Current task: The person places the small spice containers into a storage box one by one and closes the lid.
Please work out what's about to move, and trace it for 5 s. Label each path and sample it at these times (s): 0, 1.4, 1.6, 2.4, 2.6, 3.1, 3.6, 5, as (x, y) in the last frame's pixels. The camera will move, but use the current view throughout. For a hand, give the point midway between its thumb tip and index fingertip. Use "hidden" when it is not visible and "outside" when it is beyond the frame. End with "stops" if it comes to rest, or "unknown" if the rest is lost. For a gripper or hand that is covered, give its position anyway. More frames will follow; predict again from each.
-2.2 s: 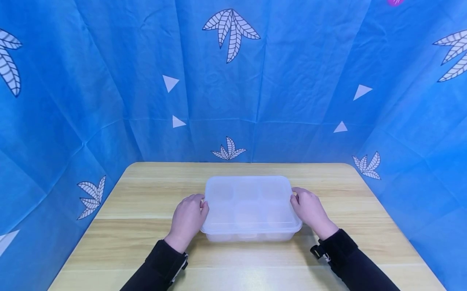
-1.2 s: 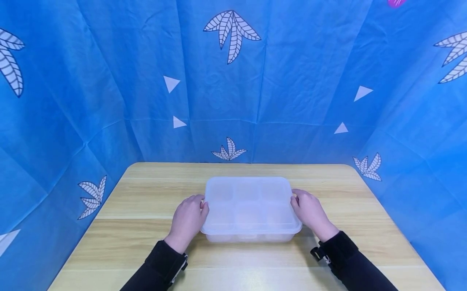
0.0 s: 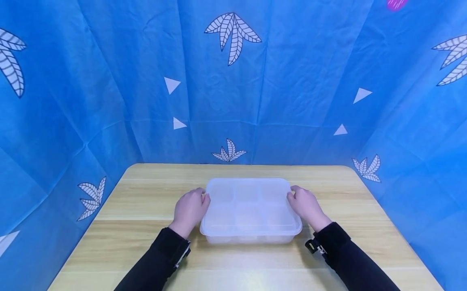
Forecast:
left hand: (201, 194) (202, 195) (202, 196) (203, 196) (203, 196) (202, 196) (201, 210) (198, 210)

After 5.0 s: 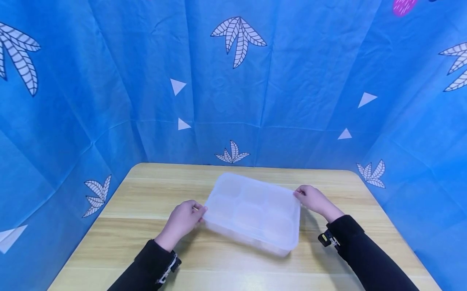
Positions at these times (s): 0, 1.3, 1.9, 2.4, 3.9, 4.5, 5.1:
left hand: (200, 211) (208, 188) (215, 182) (221, 179) (222, 198) (223, 199) (223, 203)
right hand: (290, 196) (298, 228) (293, 242) (291, 248) (282, 213) (278, 200) (278, 196)

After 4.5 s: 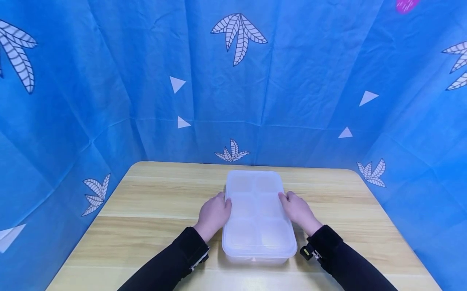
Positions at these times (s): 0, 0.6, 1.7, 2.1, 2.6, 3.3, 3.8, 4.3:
left hand: (222, 198) (223, 202) (224, 198) (224, 199) (223, 199) (223, 224) (224, 242) (226, 247)
right hand: (278, 199) (278, 195) (278, 195) (278, 196) (277, 196) (278, 184) (270, 173) (267, 173)

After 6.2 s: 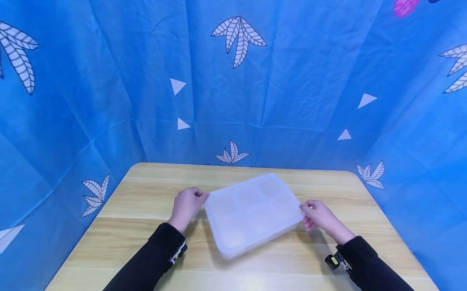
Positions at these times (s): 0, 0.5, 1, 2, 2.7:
left hand: (202, 198) (205, 190) (209, 186) (204, 190) (205, 203)
right hand: (297, 211) (296, 221) (297, 228) (297, 218) (292, 208)

